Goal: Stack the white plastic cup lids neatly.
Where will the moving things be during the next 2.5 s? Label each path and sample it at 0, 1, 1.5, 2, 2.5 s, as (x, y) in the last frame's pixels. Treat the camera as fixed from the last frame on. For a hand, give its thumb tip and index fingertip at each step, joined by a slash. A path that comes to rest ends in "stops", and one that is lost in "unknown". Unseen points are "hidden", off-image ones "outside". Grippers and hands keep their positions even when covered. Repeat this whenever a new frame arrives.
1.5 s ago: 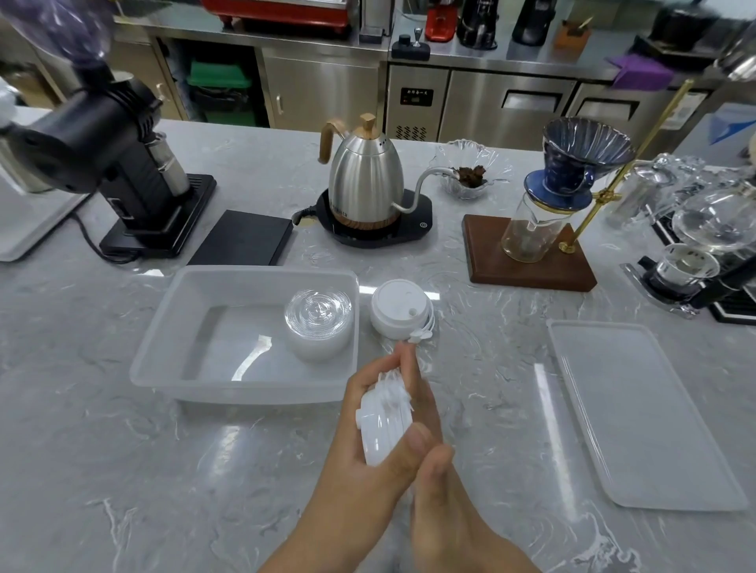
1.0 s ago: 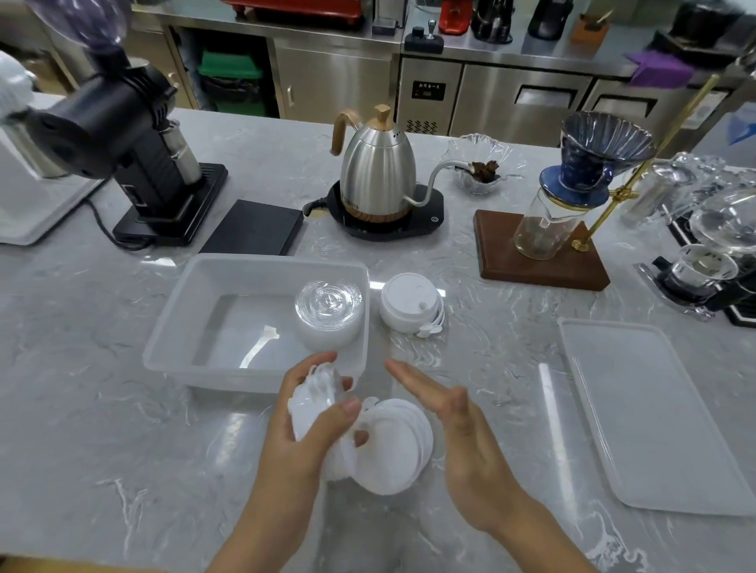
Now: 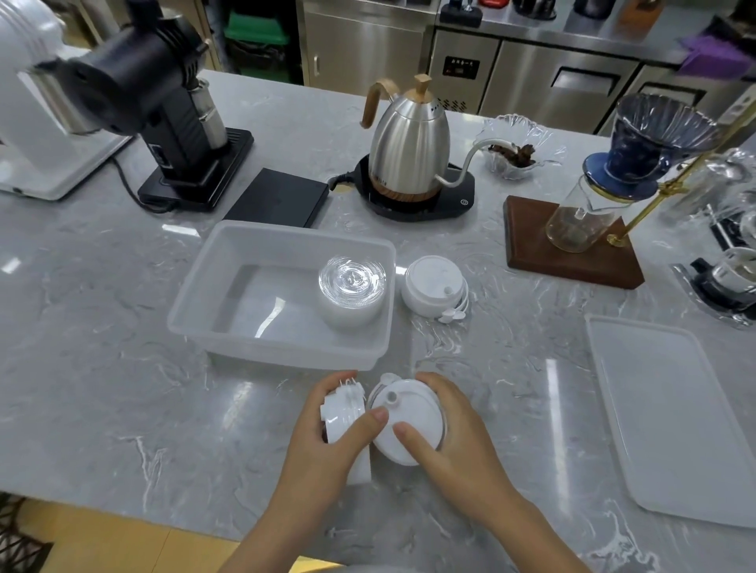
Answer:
stack of white cup lids: (346, 425) (375, 413) (384, 402) (390, 398) (405, 404)
stack of white cup lids: (406, 419) (427, 413) (443, 415) (481, 404) (478, 398)
left hand: (381, 419)/(360, 375) (416, 416)/(390, 359) (426, 407)/(403, 346) (400, 386)/(408, 344) (416, 385)/(426, 347)
right hand: (393, 424)/(406, 381) (428, 424)/(455, 369) (443, 422)/(438, 364) (497, 414)/(482, 357) (465, 411)/(487, 338)

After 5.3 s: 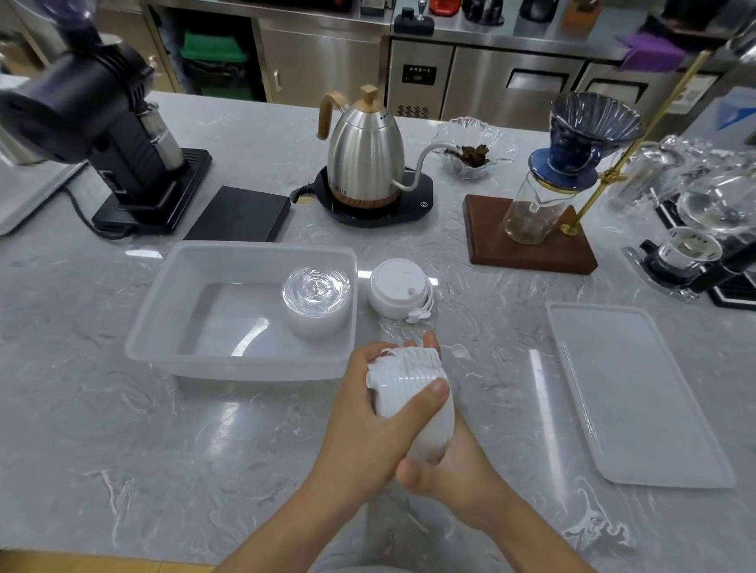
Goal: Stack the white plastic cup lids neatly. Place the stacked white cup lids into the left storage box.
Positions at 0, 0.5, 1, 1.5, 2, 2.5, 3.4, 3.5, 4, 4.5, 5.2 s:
stack of white cup lids: (409, 396) (430, 399) (422, 382) (424, 378) (434, 389) (420, 401) (241, 347) (216, 332) (200, 264) (221, 288) (225, 293)
left hand: (445, 394)/(408, 350) (417, 384)/(426, 349) (427, 390)/(421, 359) (427, 385)/(408, 354) (430, 396)/(418, 365) (410, 414)/(402, 366) (201, 371)/(218, 319) (173, 353)/(193, 309) (161, 260)/(185, 256) (190, 282)/(189, 283) (194, 277)/(183, 279)

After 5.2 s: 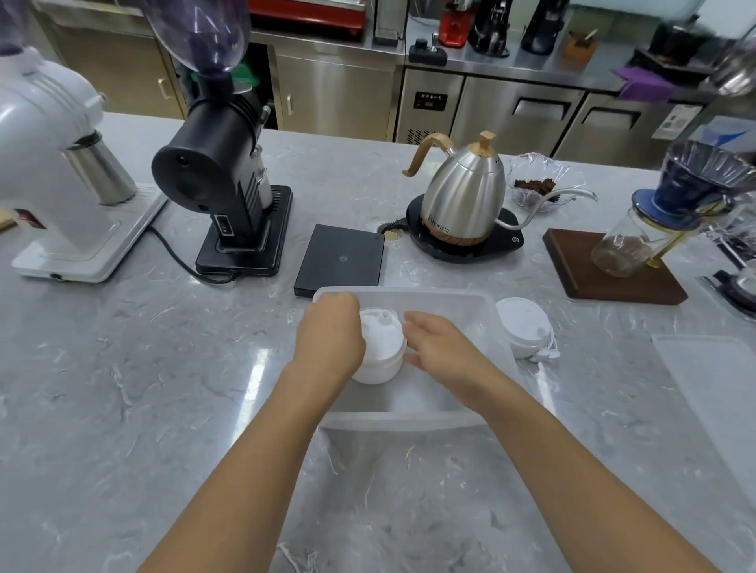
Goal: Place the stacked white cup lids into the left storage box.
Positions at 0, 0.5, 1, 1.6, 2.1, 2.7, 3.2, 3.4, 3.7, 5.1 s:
stack of white cup lids: (524, 327) (524, 327) (524, 327) (524, 327) (529, 327) (537, 328) (558, 314) (529, 314) (474, 317) (378, 375)
left hand: (336, 326)/(342, 332) (371, 351)/(369, 338) (384, 344)/(374, 337) (504, 304)/(495, 288) (518, 351)/(514, 296) (518, 354)/(528, 304) (555, 355)/(563, 278) (542, 362)/(529, 271) (495, 376)/(484, 274) (364, 377)/(357, 350)
right hand: (406, 331)/(399, 345) (414, 360)/(390, 345) (420, 360)/(397, 346) (576, 330)/(576, 306) (534, 359)/(548, 306) (520, 349)/(538, 307) (540, 354)/(573, 285) (520, 359)/(551, 280) (496, 334)/(499, 285) (388, 386)/(394, 356)

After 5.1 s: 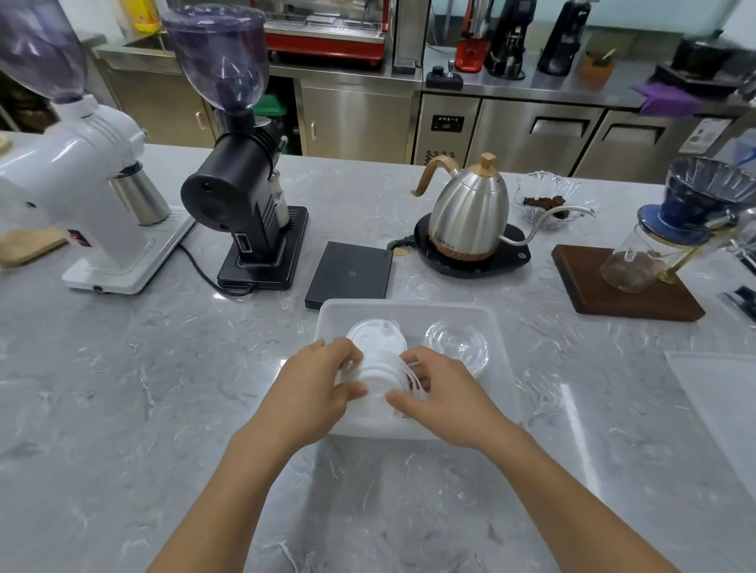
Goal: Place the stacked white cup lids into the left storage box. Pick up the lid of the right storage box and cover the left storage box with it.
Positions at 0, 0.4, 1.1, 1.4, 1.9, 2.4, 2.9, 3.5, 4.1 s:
translucent rectangular box lid: (723, 419) (723, 419) (723, 419) (723, 419) (723, 419) (723, 419) (723, 419) (754, 426) (691, 333)
left hand: (364, 384)/(358, 358) (353, 365)/(351, 361) (351, 359)/(348, 372) (359, 363)/(361, 355) (540, 382)/(571, 385) (660, 408)/(694, 412) (664, 357)/(652, 347) (651, 335)/(644, 329) (560, 284)/(569, 278)
right hand: (386, 394)/(394, 365) (387, 390)/(401, 384) (386, 386)/(411, 388) (407, 377)/(408, 365) (624, 418)/(631, 421) outside outside outside outside

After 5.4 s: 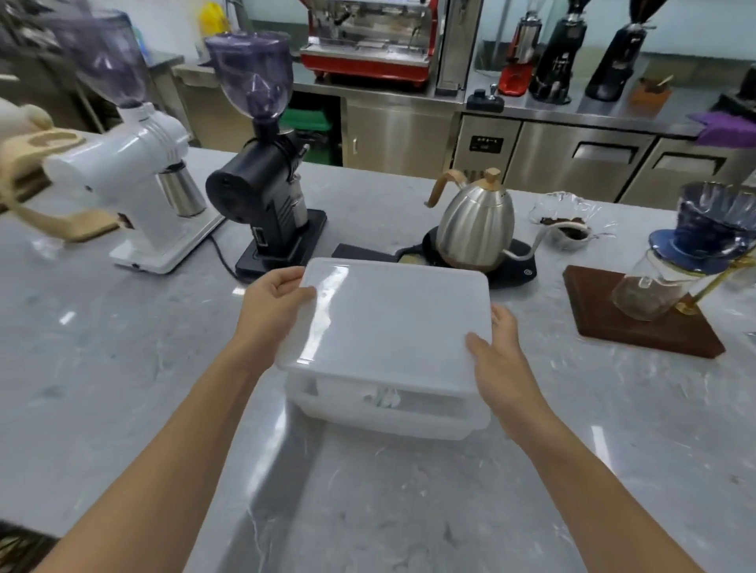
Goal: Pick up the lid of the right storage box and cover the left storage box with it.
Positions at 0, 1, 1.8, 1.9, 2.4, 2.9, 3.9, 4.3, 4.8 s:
translucent plastic storage box: (387, 408) (388, 420) (530, 481) (546, 485) (594, 493) (594, 493) (594, 493) (592, 491) (588, 488)
translucent rectangular box lid: (390, 325) (394, 357) (537, 410) (553, 412) (593, 419) (593, 420) (584, 422) (581, 422) (578, 418)
left hand: (309, 290)/(311, 275) (315, 317)/(323, 303) (452, 353)/(450, 335) (470, 355)/(466, 335) (512, 359)/(497, 327) (628, 404)/(591, 336) (538, 359)/(496, 319) (507, 344)/(508, 337) (510, 321)/(517, 349)
right hand: (470, 332)/(477, 302) (473, 359)/(480, 330) (655, 420)/(654, 391) (677, 427)/(674, 398) (720, 427)/(731, 396) (642, 406)/(658, 353) (687, 403)/(687, 377) (703, 405)/(678, 428) (688, 365)/(651, 398)

